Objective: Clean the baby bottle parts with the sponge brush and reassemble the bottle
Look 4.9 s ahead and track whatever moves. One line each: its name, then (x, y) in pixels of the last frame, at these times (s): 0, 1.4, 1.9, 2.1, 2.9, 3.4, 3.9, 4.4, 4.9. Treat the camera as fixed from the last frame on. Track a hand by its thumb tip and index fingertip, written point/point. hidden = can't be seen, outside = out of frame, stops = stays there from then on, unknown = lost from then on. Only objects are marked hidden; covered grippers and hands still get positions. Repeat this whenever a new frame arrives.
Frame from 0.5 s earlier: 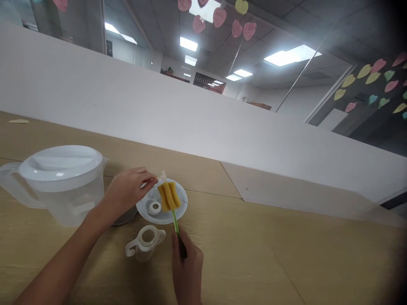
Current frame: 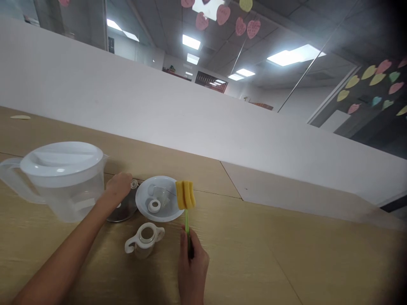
yellow sponge brush with green handle: (186, 203) (180, 211) (175, 219) (173, 216) (175, 215) (179, 212) (177, 212) (171, 218) (176, 215)
clear bottle cap: (160, 196) (176, 182) (170, 200) (168, 198) (131, 191) stops
right hand: (183, 232)/(177, 239) (183, 237)/(178, 235) (180, 242)/(178, 234) (179, 242)/(177, 235) (180, 240)/(176, 236) (182, 238)/(178, 236) (181, 235)/(175, 237) (176, 242)/(173, 235) (179, 241)/(177, 237)

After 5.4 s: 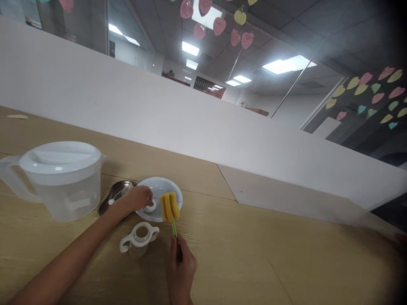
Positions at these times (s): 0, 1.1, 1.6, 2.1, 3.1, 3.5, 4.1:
yellow sponge brush with green handle: (172, 214) (165, 221) (178, 215) (179, 214) (169, 216) (168, 211) (168, 210)
clear baby bottle with white handles: (140, 239) (140, 239) (140, 239) (140, 239) (156, 191) (149, 185) (156, 196)
white bottle collar ring: (150, 206) (159, 199) (122, 203) (121, 211) stops
left hand: (149, 200)/(149, 203) (156, 202)/(164, 183) (118, 204)/(129, 198) unknown
right hand: (174, 240)/(170, 238) (172, 245)/(169, 243) (179, 240)/(176, 240) (180, 241)/(177, 240) (176, 250)/(173, 236) (179, 237)/(174, 227) (185, 247)/(179, 234)

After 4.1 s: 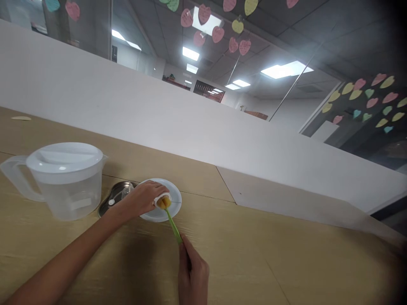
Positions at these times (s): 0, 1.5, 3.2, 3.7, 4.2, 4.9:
yellow sponge brush with green handle: (167, 210) (187, 229) (185, 193) stops
clear baby bottle with white handles: (156, 196) (140, 233) (143, 228) stops
clear silicone nipple with straw: (125, 186) (125, 186) (147, 178) (156, 189) (157, 190) (160, 197)
thin wire straw brush: (176, 202) (176, 202) (202, 176) (183, 205) (174, 203) (170, 201)
left hand: (153, 199)/(166, 196) (147, 244)/(152, 218) (141, 177)/(146, 179) (155, 189)/(159, 192) (154, 189)/(159, 192) (161, 194)/(162, 198)
right hand: (183, 247)/(178, 234) (185, 207)/(185, 205) (207, 179)/(196, 182) (187, 212)/(175, 214) (174, 206)/(165, 209) (173, 207)/(165, 217)

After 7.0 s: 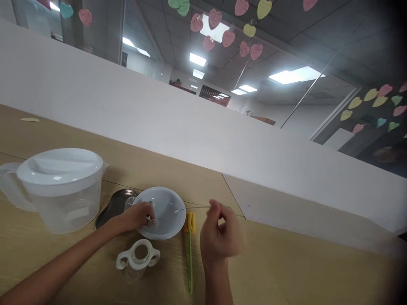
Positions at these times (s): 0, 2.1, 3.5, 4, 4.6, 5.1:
white bottle collar ring: (120, 225) (120, 225) (148, 234) (153, 229) (172, 216) (142, 235)
clear silicone nipple with straw: (151, 221) (129, 204) (139, 232) (143, 231) (162, 212) (145, 224)
thin wire straw brush: (200, 207) (162, 220) stops
left hand: (150, 220)/(154, 222) (119, 219)/(126, 215) unknown
right hand: (214, 201)/(207, 205) (137, 255)/(148, 249) (121, 252)/(141, 216) (124, 253)/(148, 219) (160, 219)/(163, 205) (142, 231)/(144, 227)

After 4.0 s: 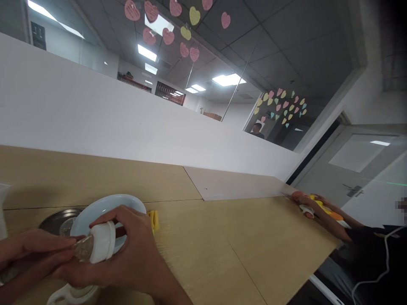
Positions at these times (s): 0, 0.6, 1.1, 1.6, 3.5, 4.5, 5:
clear baby bottle with white handles: (75, 295) (75, 295) (85, 282) (82, 285) (76, 277) (77, 277) (91, 272)
white bottle collar ring: (103, 241) (128, 218) (92, 253) (89, 276) (81, 266) (81, 265) (94, 262)
clear silicone nipple with straw: (84, 248) (112, 219) (92, 240) (92, 265) hidden hidden (96, 250)
right hand: (52, 286)/(88, 232) (108, 227)/(110, 211) (86, 249)/(88, 244) (97, 263)/(89, 265) (83, 276)/(81, 233) (88, 262)/(97, 222) (163, 214)/(159, 216)

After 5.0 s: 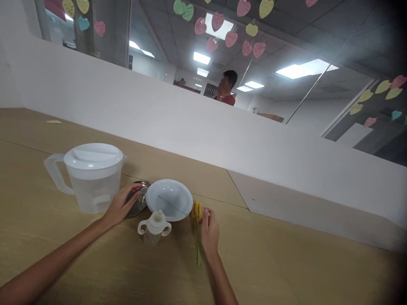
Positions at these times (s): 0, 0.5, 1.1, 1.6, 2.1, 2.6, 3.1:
yellow sponge brush with green handle: (197, 218) (197, 218) (197, 218) (196, 210) (197, 213) (198, 210) (204, 206)
left hand: (140, 191)/(143, 186) (152, 228)/(155, 210) (154, 234)/(156, 212) stops
right hand: (208, 208)/(202, 209) (197, 215)/(191, 217) (193, 218)/(189, 219) (200, 215)/(197, 216) (198, 220)/(198, 223) (199, 220)/(199, 217) (203, 220)/(203, 214)

